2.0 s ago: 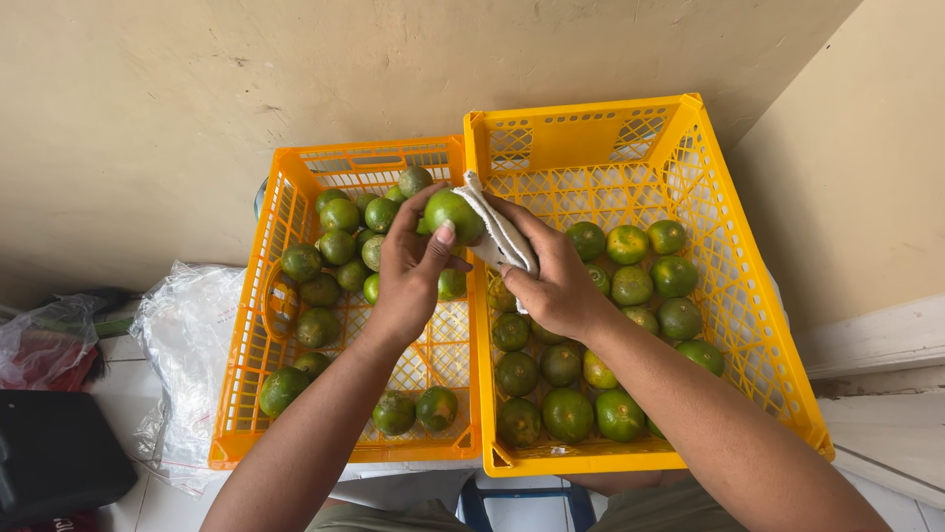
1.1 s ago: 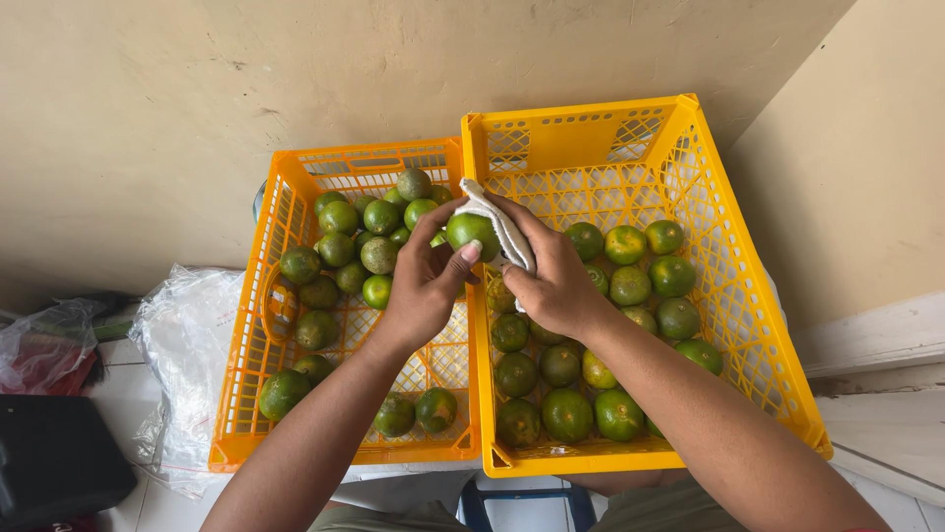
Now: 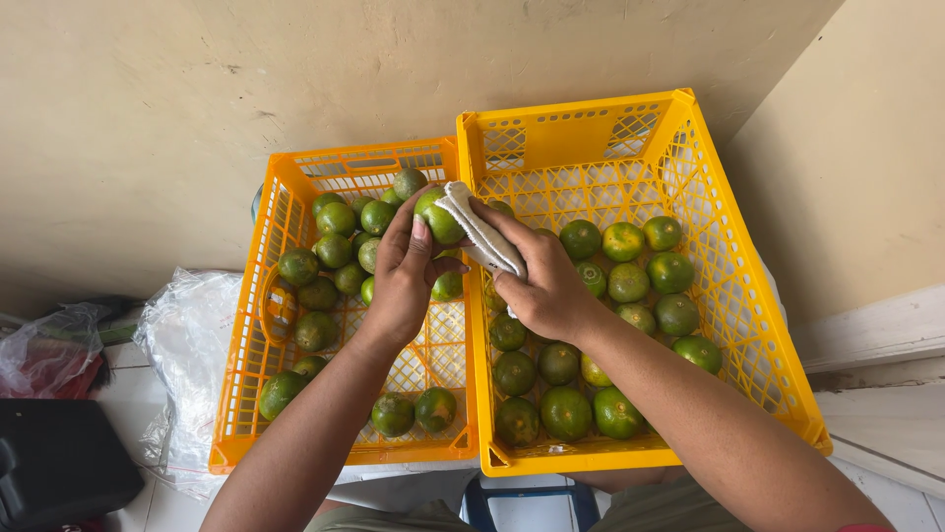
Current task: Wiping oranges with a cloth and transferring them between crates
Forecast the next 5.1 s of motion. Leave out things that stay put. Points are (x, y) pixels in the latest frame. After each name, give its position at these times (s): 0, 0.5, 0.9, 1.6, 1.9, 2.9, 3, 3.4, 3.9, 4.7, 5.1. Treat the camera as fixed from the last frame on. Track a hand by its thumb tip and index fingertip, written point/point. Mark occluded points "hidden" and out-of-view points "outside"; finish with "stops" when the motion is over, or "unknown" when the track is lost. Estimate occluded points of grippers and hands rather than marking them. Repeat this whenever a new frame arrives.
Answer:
glossy green orange: (440, 216) (447, 215) (444, 213) (452, 222) (466, 231) (379, 186) (364, 182) (393, 192) (414, 204) (462, 229) (470, 235)
white cloth with lettering: (486, 236) (503, 236) (499, 240) (493, 238) (504, 239) (514, 172) (510, 157) (457, 269) (463, 277) (475, 335) (475, 335)
left hand: (421, 223)/(432, 187) (415, 222)/(440, 187) (413, 220)/(436, 185) (455, 232)/(442, 190) (468, 244)/(456, 196) (349, 199)/(367, 180) (332, 200)/(350, 181) (379, 204)/(362, 170) (412, 213)/(393, 172) (465, 239)/(444, 213) (454, 231)/(466, 229)
right hand: (504, 276)/(463, 205) (512, 253)/(488, 185) (506, 257)/(468, 192) (508, 261)/(468, 196) (512, 260)/(470, 194) (562, 189)/(551, 154) (537, 205)/(508, 171) (465, 325)/(456, 301) (469, 303)/(444, 242) (489, 272)/(473, 199) (473, 258)/(478, 204)

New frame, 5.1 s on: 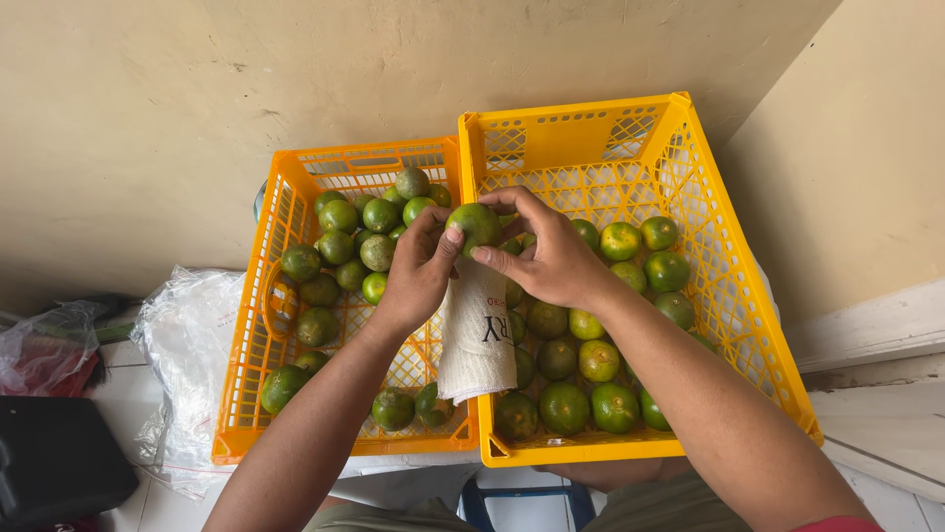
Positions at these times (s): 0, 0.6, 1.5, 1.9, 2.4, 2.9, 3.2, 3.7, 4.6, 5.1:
glossy green orange: (472, 229) (542, 187) (533, 213) stops
white cloth with lettering: (477, 328) (477, 328) (477, 328) (477, 328) (477, 328) (477, 328) (473, 324) (479, 273) (487, 229) (503, 225)
pale green orange: (378, 253) (378, 253) (378, 253) (378, 253) (378, 253) hidden hidden hidden (403, 206) (461, 220)
left hand: (457, 226)/(468, 225) (491, 263)/(492, 225) (485, 262)/(497, 237) (484, 261)/(496, 236) (489, 256)/(487, 221) (431, 215)/(437, 204) (411, 259)/(379, 238) (407, 251)/(386, 232) (391, 193)/(403, 184) (467, 232)/(458, 187)
right hand: (476, 251)/(480, 200) (538, 193)/(563, 173) (535, 211)/(554, 198) (532, 211)/(548, 200) (534, 216)/(547, 197) (488, 221)/(489, 225) (448, 285)/(459, 236) (484, 217)/(507, 203) (502, 234)/(500, 239) (524, 195)/(520, 244)

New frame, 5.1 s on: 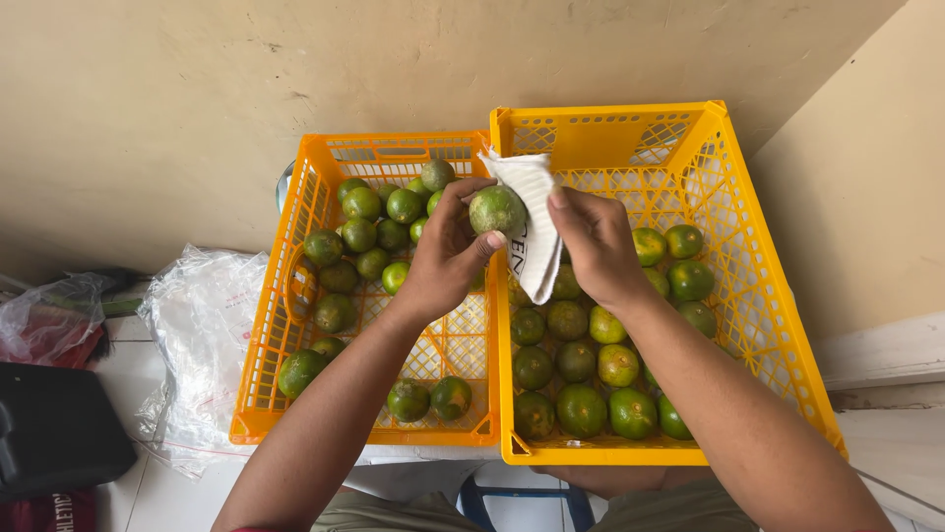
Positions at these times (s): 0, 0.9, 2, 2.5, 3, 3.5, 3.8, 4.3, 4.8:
white cloth with lettering: (533, 222) (500, 202) (506, 237) (516, 232) (509, 235) (505, 214) (524, 246) (516, 255) (516, 256)
left hand: (500, 225)/(493, 180) (491, 218)/(486, 194) (476, 213)/(481, 196) (499, 228)/(493, 193) (474, 212)/(483, 187) (474, 214)/(485, 186) (504, 237)/(498, 182) (497, 227)/(494, 175) (496, 235)/(492, 184)
right hand: (562, 191)/(552, 241) (498, 225)/(489, 196) (521, 228)/(506, 178) (527, 220)/(514, 189) (516, 225)/(508, 186) (513, 227)/(498, 189) (544, 203)/(522, 166) (529, 218)/(517, 174) (523, 222)/(507, 175)

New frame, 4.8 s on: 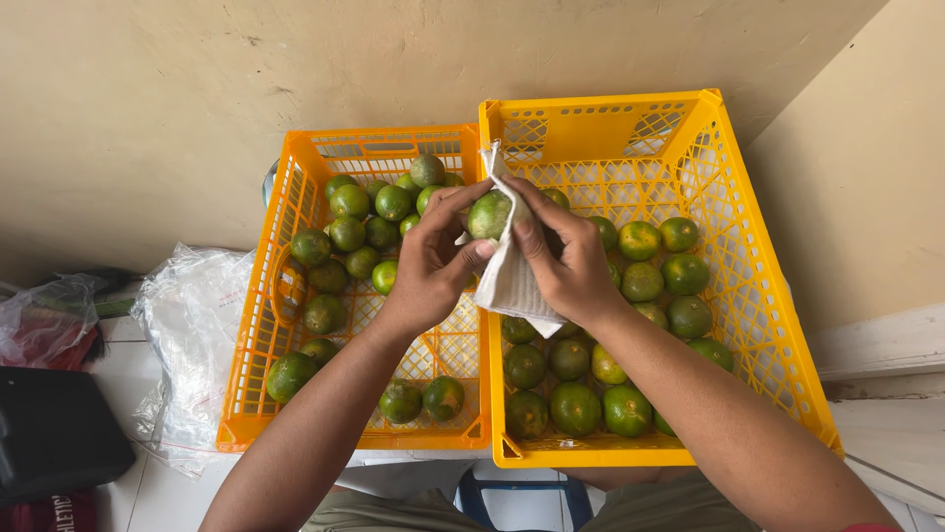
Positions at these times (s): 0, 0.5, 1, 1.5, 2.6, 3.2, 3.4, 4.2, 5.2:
white cloth with lettering: (508, 259) (504, 251) (490, 226) (502, 244) (506, 238) (497, 231) (505, 249) (493, 233) (503, 234)
pale green orange: (490, 216) (486, 209) (470, 220) (480, 217) (484, 218) (473, 215) (482, 220) (465, 221) (473, 209)
left hand: (488, 237)/(482, 184) (483, 228)/(476, 181) (484, 228)/(481, 187) (481, 231)/(478, 199) (479, 220)/(479, 185) (474, 223)/(471, 188) (486, 232)/(475, 188) (460, 215)/(469, 193) (477, 222)/(472, 184)
right hand: (513, 225)/(496, 176) (518, 223)/(501, 178) (494, 244)/(474, 207) (498, 238)/(488, 192) (528, 228)/(490, 188) (503, 226)/(479, 198) (514, 223)/(492, 192) (497, 241)/(475, 214) (503, 232)/(485, 198)

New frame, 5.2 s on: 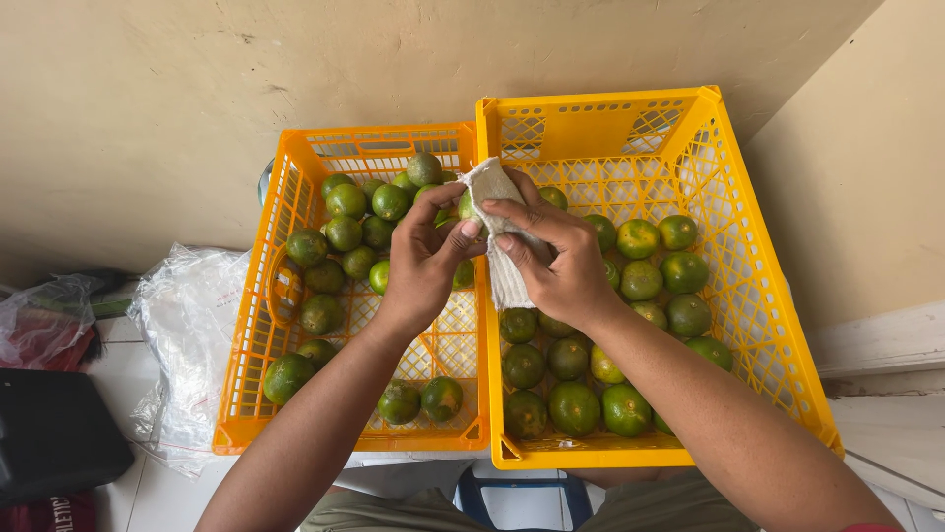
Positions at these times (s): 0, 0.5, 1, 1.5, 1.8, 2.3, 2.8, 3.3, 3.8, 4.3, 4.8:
pale green orange: (471, 208) (477, 212) (479, 205) (481, 212) (472, 218) (482, 208) (473, 216) (469, 228) (474, 225) (477, 210) (472, 219)
left hand: (475, 221)/(469, 183) (478, 222)/(479, 183) (474, 219)/(471, 176) (478, 228)/(476, 188) (454, 212)/(470, 188) (479, 227)/(480, 195) (473, 221)/(479, 195) (451, 212)/(470, 204) (464, 216)/(476, 200) (465, 220)/(474, 185) (473, 218)/(478, 198)
right hand: (501, 231)/(482, 197) (500, 235)/(487, 193) (505, 226)/(497, 178) (507, 228)/(496, 183) (497, 232)/(485, 183) (502, 228)/(501, 171) (494, 238)/(480, 191) (491, 245)/(469, 197) (494, 243)/(478, 198) (496, 238)/(492, 181) (492, 241)/(483, 192)

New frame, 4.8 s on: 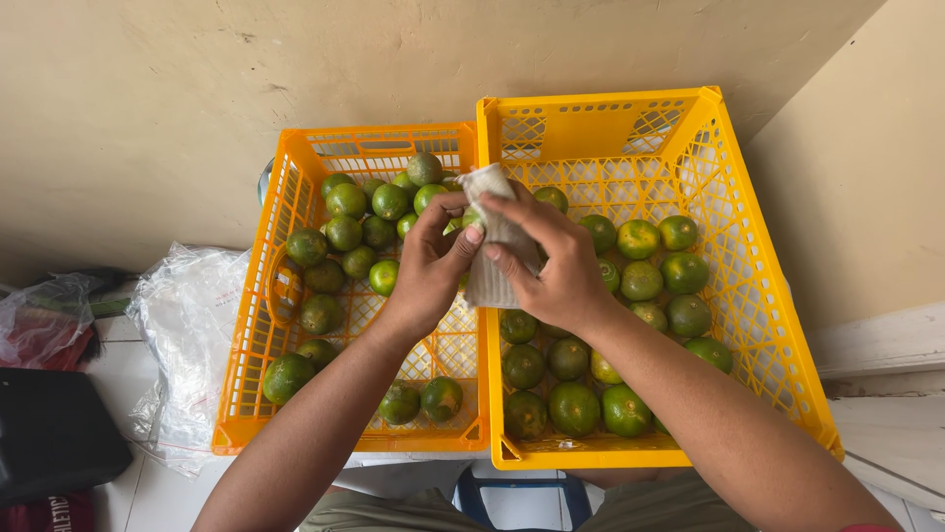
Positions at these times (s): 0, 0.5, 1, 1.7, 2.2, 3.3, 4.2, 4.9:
white cloth with lettering: (493, 233) (500, 242) (505, 231) (504, 257) (506, 254) (518, 248) (505, 243) (510, 239)
pale green orange: (472, 219) (477, 220) (480, 214) (488, 211) (487, 216) (497, 223) (490, 213) (488, 216)
left hand: (474, 218)/(479, 197) (459, 215)/(473, 201) (467, 218)/(480, 199) (489, 232)/(486, 182) (467, 213)/(479, 234) (498, 243)/(496, 191) (485, 225)/(484, 187) (481, 229)/(475, 195)
right hand: (493, 240)/(484, 191) (496, 235)/(486, 192) (496, 231)/(489, 179) (508, 220)/(504, 171) (508, 222)/(500, 183) (530, 214)/(492, 169) (527, 218)/(518, 185) (522, 213)/(494, 175)

